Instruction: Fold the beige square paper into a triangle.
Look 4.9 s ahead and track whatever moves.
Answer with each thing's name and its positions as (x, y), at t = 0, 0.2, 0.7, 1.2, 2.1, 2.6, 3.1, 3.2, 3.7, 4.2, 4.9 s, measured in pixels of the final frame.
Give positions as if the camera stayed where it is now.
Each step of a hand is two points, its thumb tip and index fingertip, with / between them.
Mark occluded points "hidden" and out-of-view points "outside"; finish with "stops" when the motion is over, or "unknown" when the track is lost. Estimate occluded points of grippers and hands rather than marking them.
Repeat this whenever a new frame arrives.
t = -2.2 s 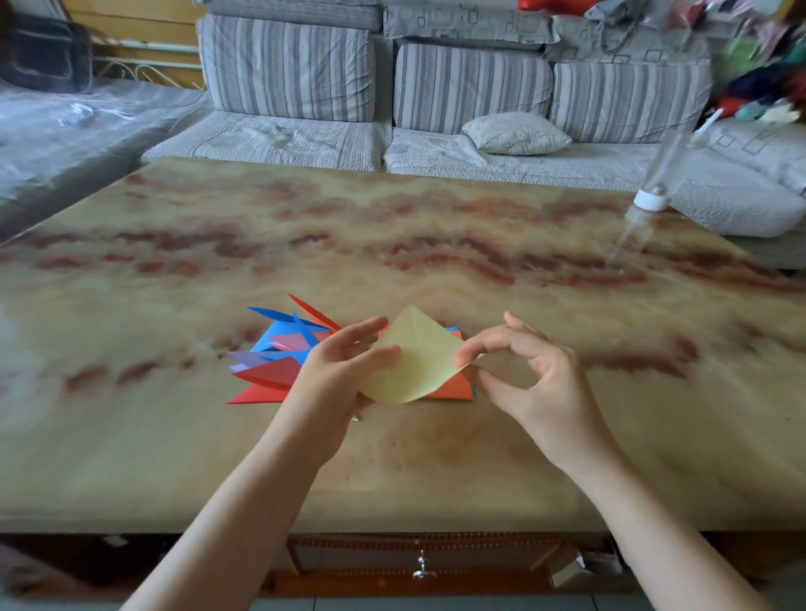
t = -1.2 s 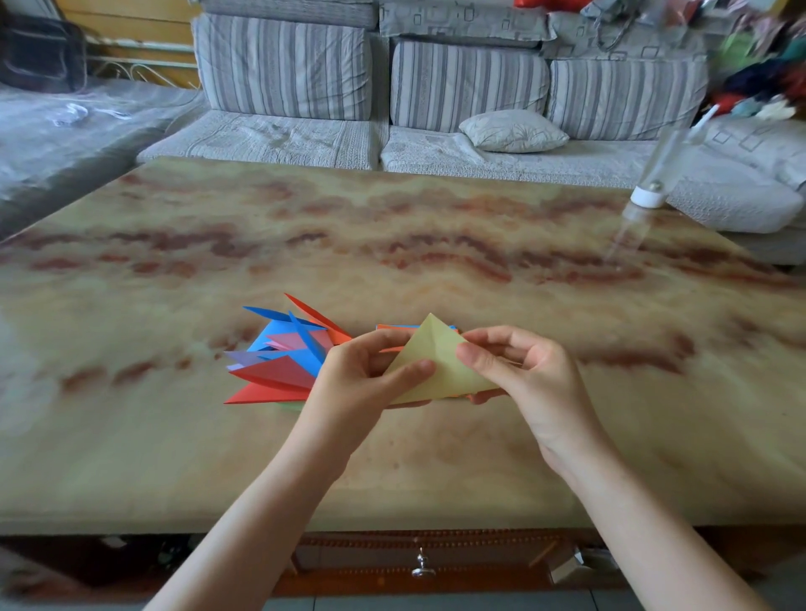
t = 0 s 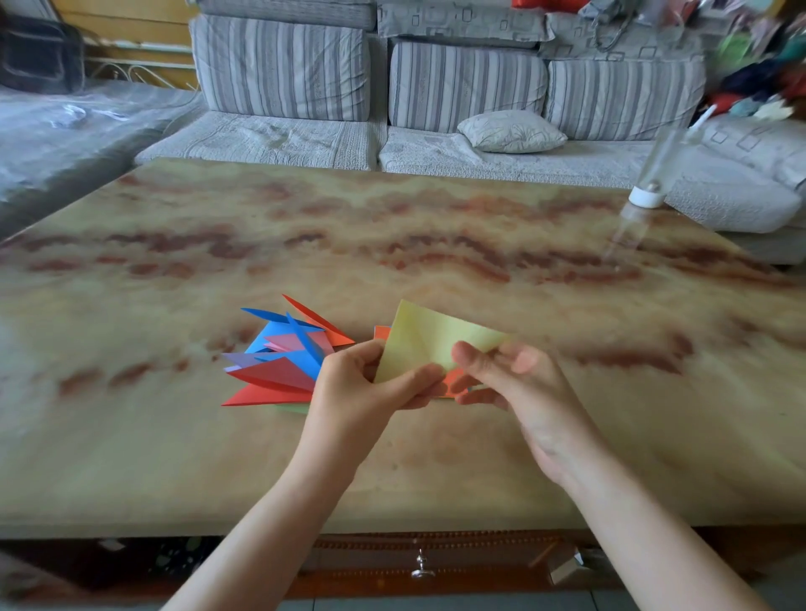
beige square paper: (429, 343) (430, 339) (423, 329) (398, 325) (465, 322) (472, 332) (413, 355) (413, 353) (437, 349) (441, 386) (458, 370)
left hand: (440, 368)/(432, 363) (442, 360)/(434, 359) (444, 355)/(437, 351) (415, 348)/(408, 347) (430, 374)/(420, 360) (394, 341)/(399, 335) (392, 349)/(399, 335) (393, 349)/(400, 336) (408, 339)/(435, 345) (424, 348)/(421, 326) (423, 354)/(418, 342)
right hand: (454, 354)/(451, 350) (440, 369)/(436, 371) (457, 349)/(453, 350) (513, 313)/(505, 314) (469, 333)/(468, 342) (479, 341)/(478, 348) (455, 361)/(446, 336) (433, 384)/(423, 371) (456, 345)/(456, 343) (446, 361)/(438, 354) (443, 360)/(437, 360)

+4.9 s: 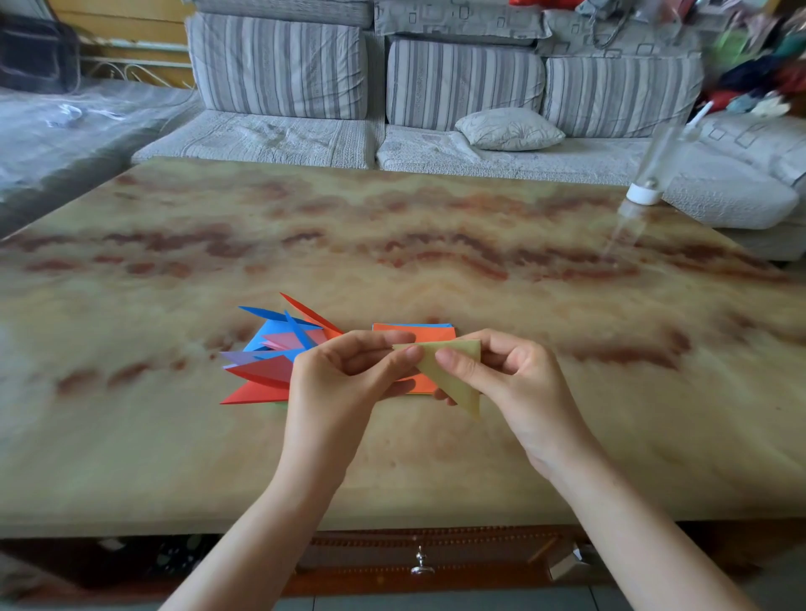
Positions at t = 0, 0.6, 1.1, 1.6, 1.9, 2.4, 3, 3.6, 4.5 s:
beige square paper: (456, 367) (460, 368) (462, 374) (467, 375) (468, 378) (465, 383) (455, 400) (431, 411) (424, 406)
left hand: (420, 351)/(415, 339) (426, 354)/(422, 352) (425, 358)/(430, 355) (423, 357)/(427, 360) (425, 358)/(429, 363) (422, 364)/(425, 369) (438, 379)/(427, 379) (439, 366)/(437, 377) (425, 361)/(424, 377)
right hand: (441, 356)/(435, 357) (439, 358)/(435, 361) (444, 359)/(437, 356) (455, 356)/(440, 361) (461, 352)/(441, 364) (461, 351)/(441, 367) (442, 373)/(429, 387) (430, 387)/(429, 407) (434, 388)/(435, 388)

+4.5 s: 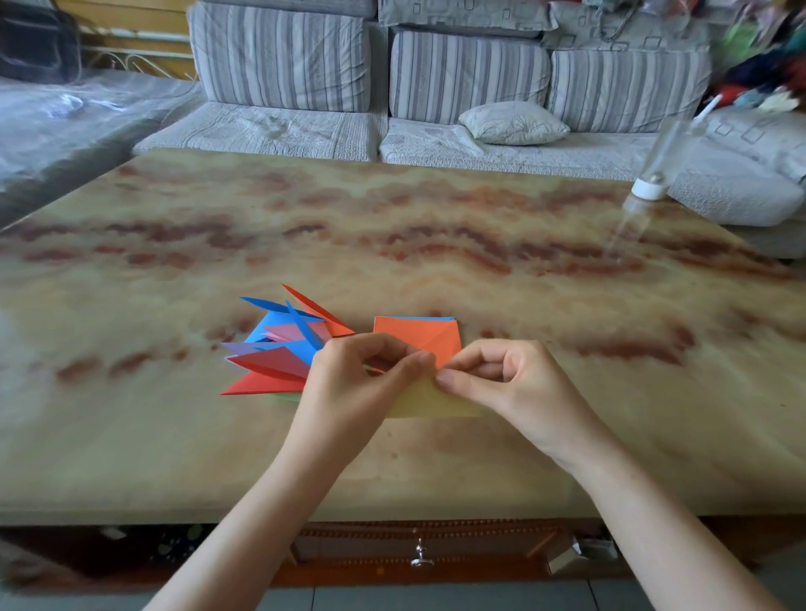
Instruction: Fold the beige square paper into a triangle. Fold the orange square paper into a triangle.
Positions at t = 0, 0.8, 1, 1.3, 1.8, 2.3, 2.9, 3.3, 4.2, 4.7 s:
beige square paper: (428, 397) (396, 375) (328, 326) (303, 358) (282, 350) stops
orange square paper: (421, 343) (421, 343) (421, 343) (421, 343) (421, 343) (421, 350) (448, 324) (426, 363) (417, 372) (431, 366)
left hand: (428, 354)/(426, 370) (393, 331)/(390, 348) (321, 288)/(320, 304) (306, 315)/(301, 322) (291, 309)/(280, 310) (420, 332)/(419, 342) (381, 296)/(390, 305) (400, 344)/(380, 298) (418, 364)/(420, 324) (462, 363)/(454, 332)
right hand: (437, 380)/(438, 380) (433, 383)/(438, 392) (445, 388)/(450, 401) (449, 372)/(449, 383) (433, 382)/(433, 351) (445, 376)/(436, 363) (495, 330)/(495, 321) (473, 379)/(474, 361) (464, 390)/(459, 380) (457, 366)/(465, 354)

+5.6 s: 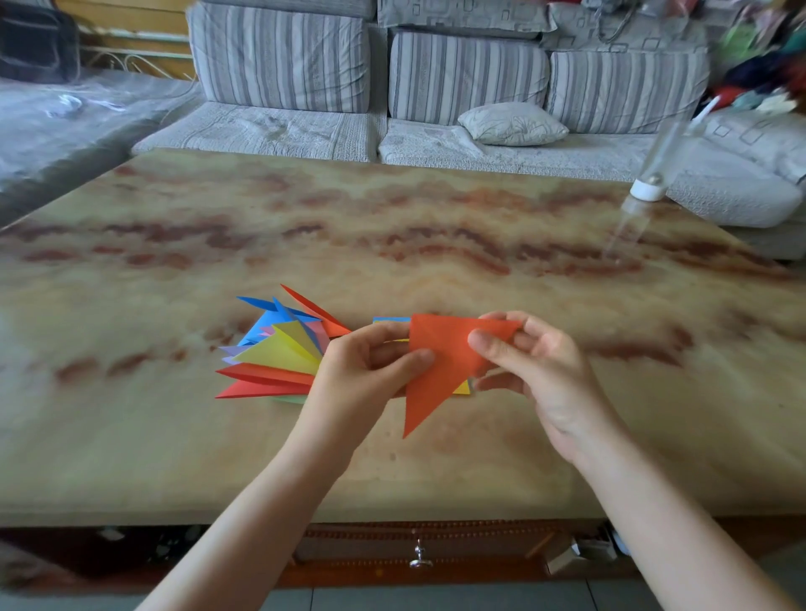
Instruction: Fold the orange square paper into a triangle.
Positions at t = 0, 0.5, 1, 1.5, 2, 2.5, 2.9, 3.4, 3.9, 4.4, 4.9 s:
orange square paper: (445, 358) (460, 351) (461, 346) (467, 341) (467, 341) (465, 344) (465, 343) (464, 348) (444, 345) (429, 360) (416, 362)
left hand: (433, 354)/(440, 335) (429, 342)/(432, 324) (432, 341)/(434, 326) (440, 338)/(438, 325) (429, 334)/(435, 324) (429, 334)/(436, 328) (429, 334)/(434, 328) (432, 335)/(440, 337) (423, 334)/(423, 347) (449, 342)/(426, 369) (440, 354)/(433, 369)
right hand: (473, 342)/(472, 326) (462, 346)/(455, 340) (468, 337)/(459, 340) (469, 339)/(454, 336) (466, 347)/(450, 334) (470, 339)/(453, 337) (468, 338)/(453, 335) (462, 343)/(452, 342) (451, 351)/(440, 354) (438, 363)/(430, 368) (434, 381)/(423, 388)

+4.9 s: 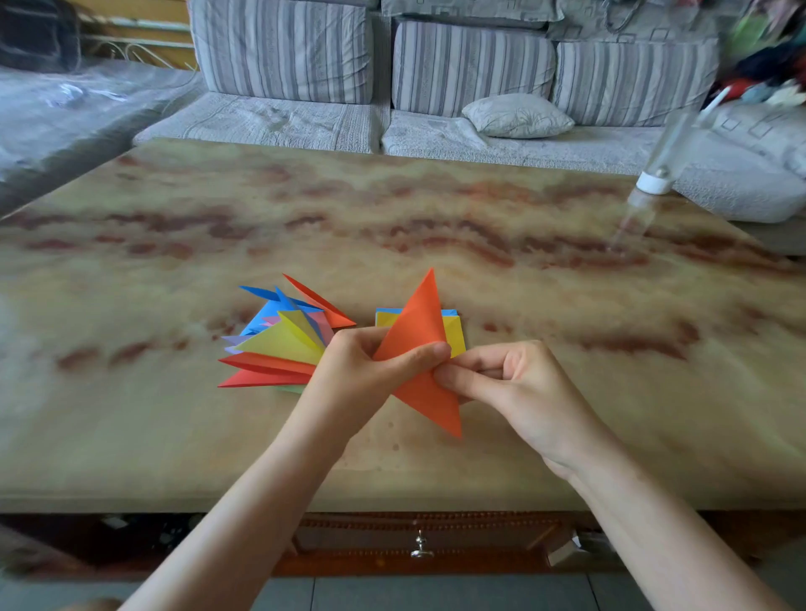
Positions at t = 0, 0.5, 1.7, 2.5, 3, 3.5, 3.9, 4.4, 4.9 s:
orange square paper: (419, 352) (396, 344) (411, 342) (401, 372) (413, 383) (426, 363) (431, 350) (447, 346) (464, 353)
left hand: (444, 344)/(437, 359) (415, 316)/(411, 336) (437, 321)/(435, 338) (409, 295)/(402, 306) (371, 270)/(371, 278) (418, 319)/(418, 307) (431, 331)/(439, 323) (432, 323)/(455, 329) (440, 323)/(437, 299)
right hand: (437, 371)/(426, 378) (438, 379)/(425, 389) (444, 347)/(433, 347) (433, 372)/(432, 374) (440, 380)/(442, 381) (466, 340)/(455, 338) (445, 371)/(444, 362) (465, 339)/(461, 326) (467, 332)/(466, 323)

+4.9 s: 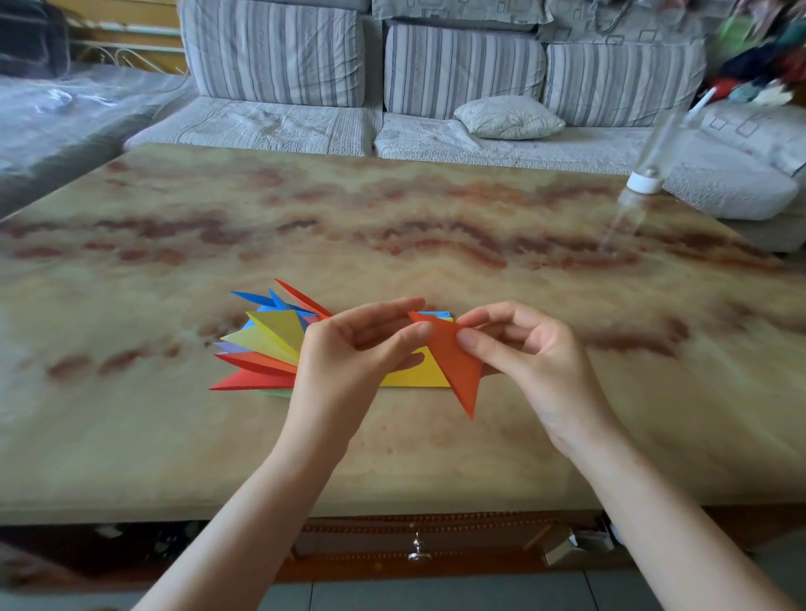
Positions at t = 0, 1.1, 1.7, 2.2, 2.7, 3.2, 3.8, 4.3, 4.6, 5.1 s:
orange square paper: (456, 355) (476, 360) (481, 363) (478, 345) (476, 346) (474, 352) (462, 354) (437, 381) (431, 380) (422, 372)
left hand: (432, 327)/(428, 303) (441, 331)/(444, 321) (443, 333)/(447, 337) (442, 327)/(446, 329) (438, 329)/(442, 331) (430, 329)/(438, 335) (420, 335)/(425, 341) (447, 335)/(443, 350) (429, 330)/(429, 346) (415, 320)/(417, 337)
right hand: (459, 335)/(458, 326) (460, 333)/(457, 329) (451, 337)/(454, 341) (471, 327)/(462, 327) (483, 319)/(464, 320) (480, 319)/(460, 328) (468, 332)/(461, 346) (437, 347)/(430, 366) (439, 359)/(418, 368) (448, 389)/(411, 345)

